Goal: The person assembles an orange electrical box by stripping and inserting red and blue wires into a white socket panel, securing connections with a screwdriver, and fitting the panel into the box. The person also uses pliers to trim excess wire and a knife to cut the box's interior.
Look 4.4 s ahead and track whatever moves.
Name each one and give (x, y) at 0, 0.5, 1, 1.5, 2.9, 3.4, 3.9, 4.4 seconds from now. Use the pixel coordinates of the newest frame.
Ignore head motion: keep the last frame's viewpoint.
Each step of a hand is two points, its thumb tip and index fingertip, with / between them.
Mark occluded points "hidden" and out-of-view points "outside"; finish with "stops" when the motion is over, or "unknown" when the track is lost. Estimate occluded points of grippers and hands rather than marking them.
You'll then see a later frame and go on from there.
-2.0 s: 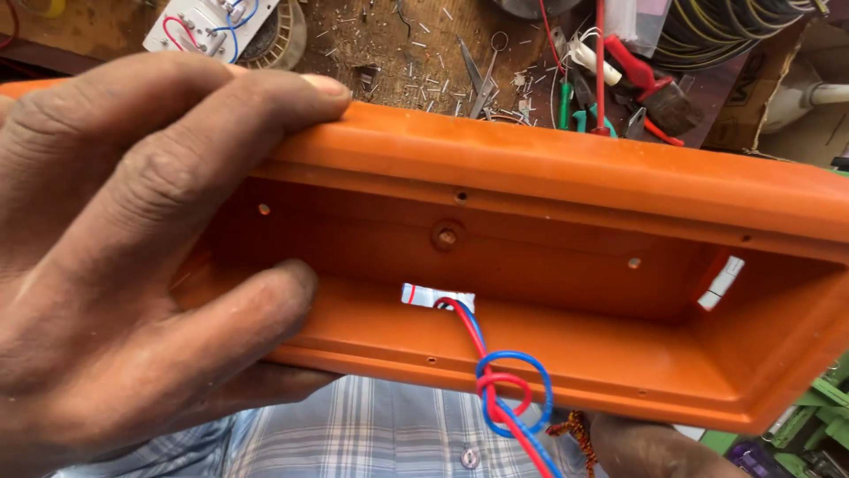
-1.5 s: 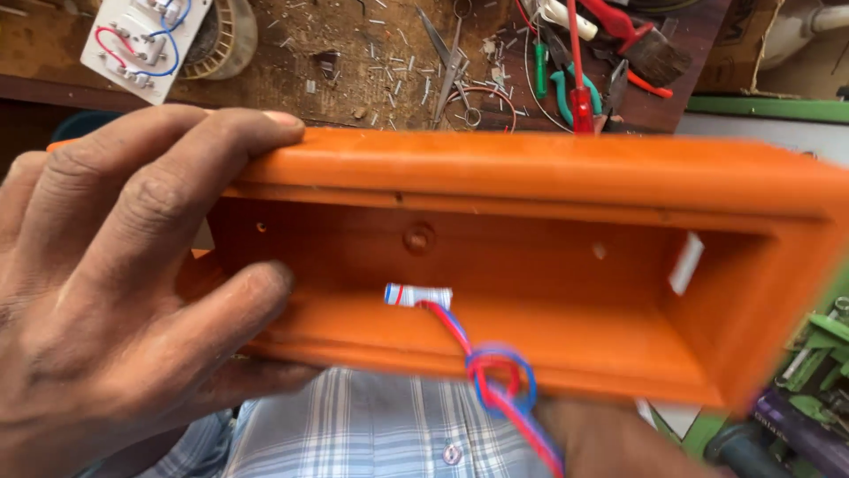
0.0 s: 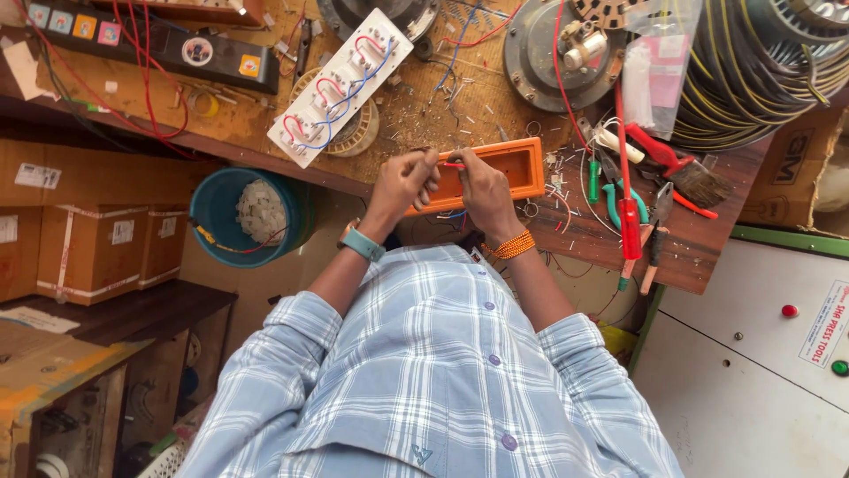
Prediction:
red wire: (450, 165) (447, 161) (448, 163) (453, 165) (479, 154) (473, 171) (469, 162) (461, 170)
blue wire: (476, 213) (476, 213) (476, 213) (476, 213) (476, 213) (476, 213) (476, 213) (497, 160)
left hand: (437, 161)/(436, 182) (436, 151)/(430, 182) (444, 155)/(438, 170) (449, 161)/(445, 171) (466, 166)/(472, 141) (465, 161)/(465, 152) (445, 146)/(437, 155) (438, 161)/(434, 169)
right hand: (460, 163)/(458, 155) (463, 162)/(458, 148) (452, 165)/(457, 163) (453, 165)/(464, 166) (481, 150)/(476, 149) (473, 165)/(474, 151) (505, 179)/(495, 170) (492, 153)/(486, 152)

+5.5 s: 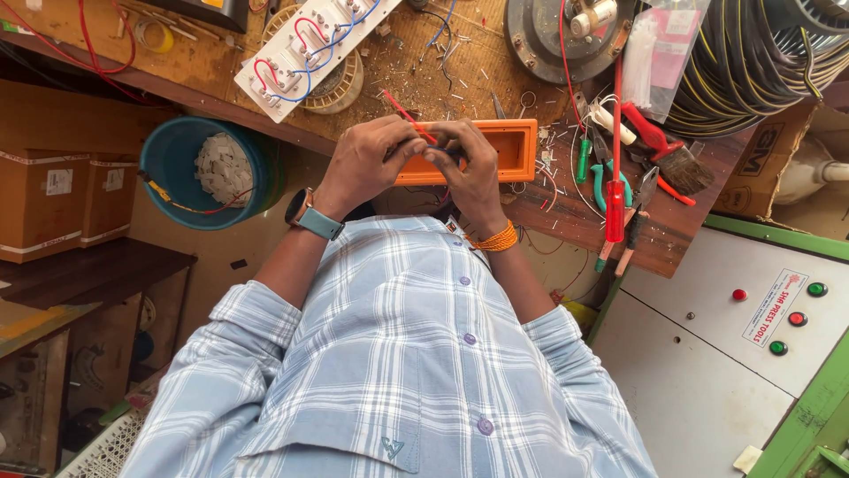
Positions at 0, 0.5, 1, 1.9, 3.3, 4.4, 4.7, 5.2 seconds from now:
blue wire: hidden (427, 145) (434, 152) (428, 147) (446, 155) (476, 136) (477, 153) (465, 143)
left hand: (422, 145)/(414, 142) (419, 130)/(417, 163) (431, 145)/(423, 149) (421, 137)/(412, 142) (435, 152)/(429, 158) (454, 150)/(466, 115) (462, 141)/(465, 125) (456, 133)/(461, 113)
right hand: (430, 148)/(433, 139) (428, 149)/(434, 142) (437, 150)/(439, 151) (429, 147)/(433, 141) (441, 155)/(445, 153) (473, 131)/(469, 127) (471, 141)/(468, 131) (466, 140)/(489, 135)

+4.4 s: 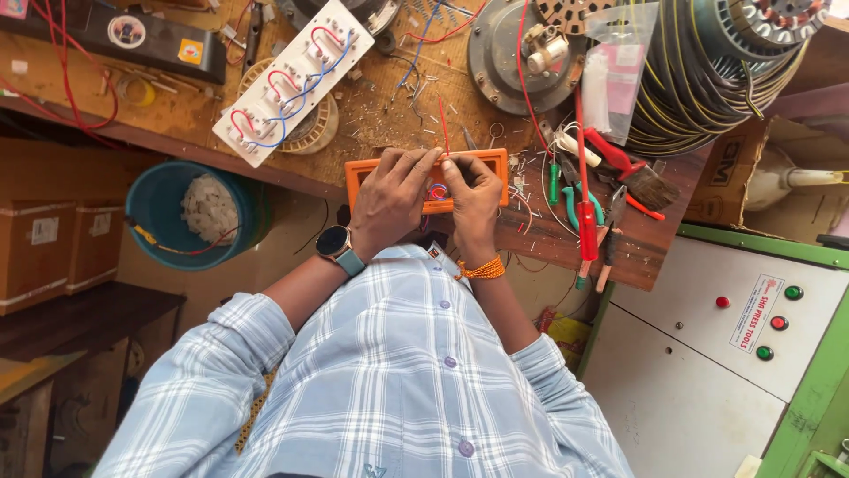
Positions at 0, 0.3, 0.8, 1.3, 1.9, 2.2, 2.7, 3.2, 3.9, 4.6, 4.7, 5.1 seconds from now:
white socket panel: (293, 82) (293, 82) (293, 82) (293, 82) (293, 82) (293, 82) (281, 72) (477, 164) (462, 174) stops
blue wire: (440, 167) (437, 184) (432, 175) (425, 180) (419, 176) (421, 179) (390, 193) (397, 195) (425, 196) stops
left hand: (428, 182)/(436, 148) (435, 173)/(438, 157) (430, 165)/(433, 146) (420, 162)/(429, 158) (417, 161)/(404, 165) (411, 161)/(409, 161) (365, 165)/(374, 165) (396, 218)/(404, 215) (409, 173)/(402, 168) (414, 183)/(407, 175) (417, 186)/(412, 179) (424, 191)/(421, 180)
right hand: (446, 162)/(442, 158) (444, 172)/(440, 163) (440, 171)/(461, 165) (430, 168)/(453, 141) (418, 172)/(418, 168) (451, 127)/(447, 131) outside/(339, 2) (547, 174)/(538, 173) (452, 185)/(458, 180) (444, 178)/(440, 168) (439, 183)/(443, 171) (437, 185)/(439, 180)

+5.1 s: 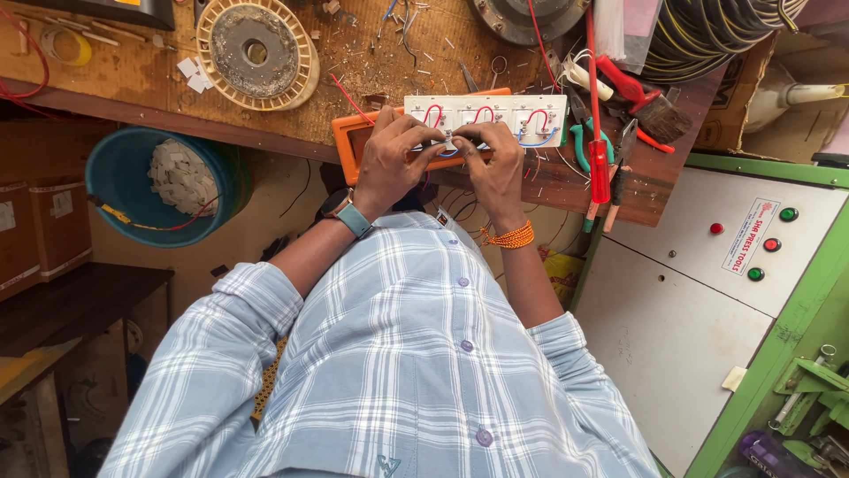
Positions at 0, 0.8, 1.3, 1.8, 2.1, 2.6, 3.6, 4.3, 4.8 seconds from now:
white socket panel: (483, 122) (489, 121) (489, 122) (493, 124) (494, 124) (500, 114) (495, 105) (494, 106) (459, 132)
blue wire: (447, 149) (452, 151) (452, 153) (453, 146) (456, 140) (455, 141) (454, 139) (454, 151) (425, 154)
left hand: (443, 148)/(438, 137) (442, 141)/(439, 136) (443, 141)/(441, 134) (446, 138)/(442, 134) (452, 139)/(444, 135) (453, 137)/(446, 133) (449, 139)/(438, 134) (448, 137)/(439, 135) (417, 147)/(410, 143)
right hand: (455, 140)/(457, 135) (475, 127)/(478, 124) (477, 126)/(478, 125) (459, 147)/(468, 132) (463, 141)/(469, 135) (460, 136)/(470, 129) (461, 138)/(459, 124) (558, 69)/(572, 46) (537, 131)/(550, 104)

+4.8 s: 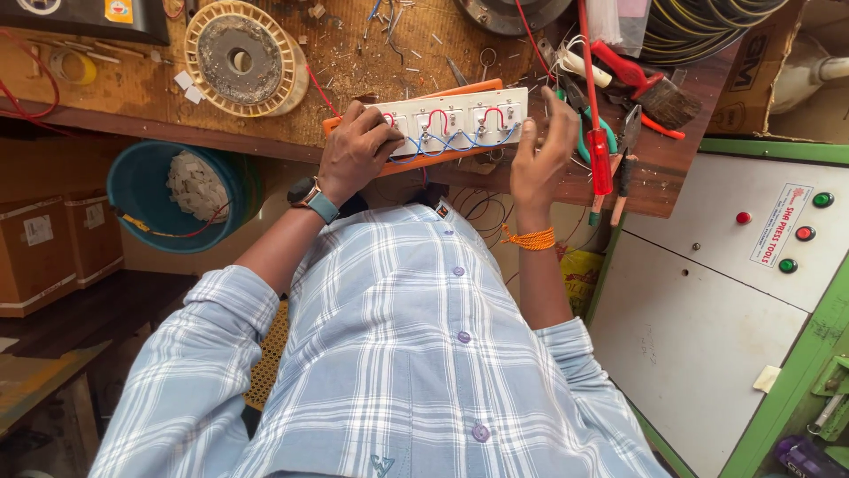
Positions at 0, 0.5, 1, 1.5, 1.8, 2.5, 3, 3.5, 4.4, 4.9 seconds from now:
white socket panel: (444, 123) (448, 118) (453, 109) (455, 102) (454, 98) (454, 98) (454, 95) (455, 95) (452, 94) (451, 86)
green-handled screwdriver: (560, 97) (560, 97) (560, 97) (560, 97) (560, 97) (560, 120) (511, 147) (406, 151) (366, 133) (391, 130)
blue wire: (410, 147) (412, 145) (415, 148) (416, 131) (420, 130) stops
left hand: (402, 141)/(394, 137) (402, 147)/(394, 142) (408, 141)/(400, 135) (414, 122)/(410, 109) (415, 121)/(411, 116) (418, 122)/(411, 118) (417, 122)/(415, 115) stops
right hand: (521, 117)/(534, 89) (414, 149)/(423, 139) (431, 136)/(430, 133) (434, 124)/(434, 117) (427, 119)/(433, 114) (555, 120)/(582, 97) (525, 134)/(558, 111) (442, 131)/(454, 126) (426, 118)/(432, 95) (439, 117)/(424, 91)

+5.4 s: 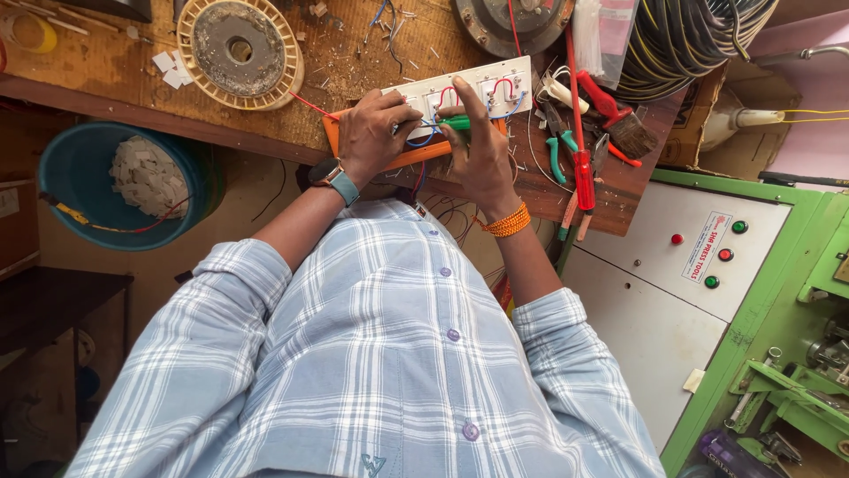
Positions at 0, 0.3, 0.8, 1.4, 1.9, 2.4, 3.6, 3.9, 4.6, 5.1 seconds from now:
red wire: (317, 109) (317, 109) (317, 109) (317, 109) (317, 109) (317, 109) (317, 109) (317, 109) (317, 109) (357, 123)
left hand: (418, 124)/(416, 118) (418, 124)/(417, 117) (419, 125)/(415, 118) (419, 122)/(416, 117) (418, 125)/(415, 118) (418, 122)/(415, 115) (418, 122)/(415, 115) (417, 121)/(415, 114) (416, 119)/(413, 118) (349, 93)/(348, 88)
right hand: (443, 125)/(461, 78) (440, 130)/(449, 91) (438, 132)/(442, 110) (439, 123)/(452, 103) (432, 126)/(448, 95) (434, 118)/(450, 87) (436, 123)/(445, 96) (432, 118)/(444, 94) (429, 121)/(447, 112) (551, 101)/(537, 105)

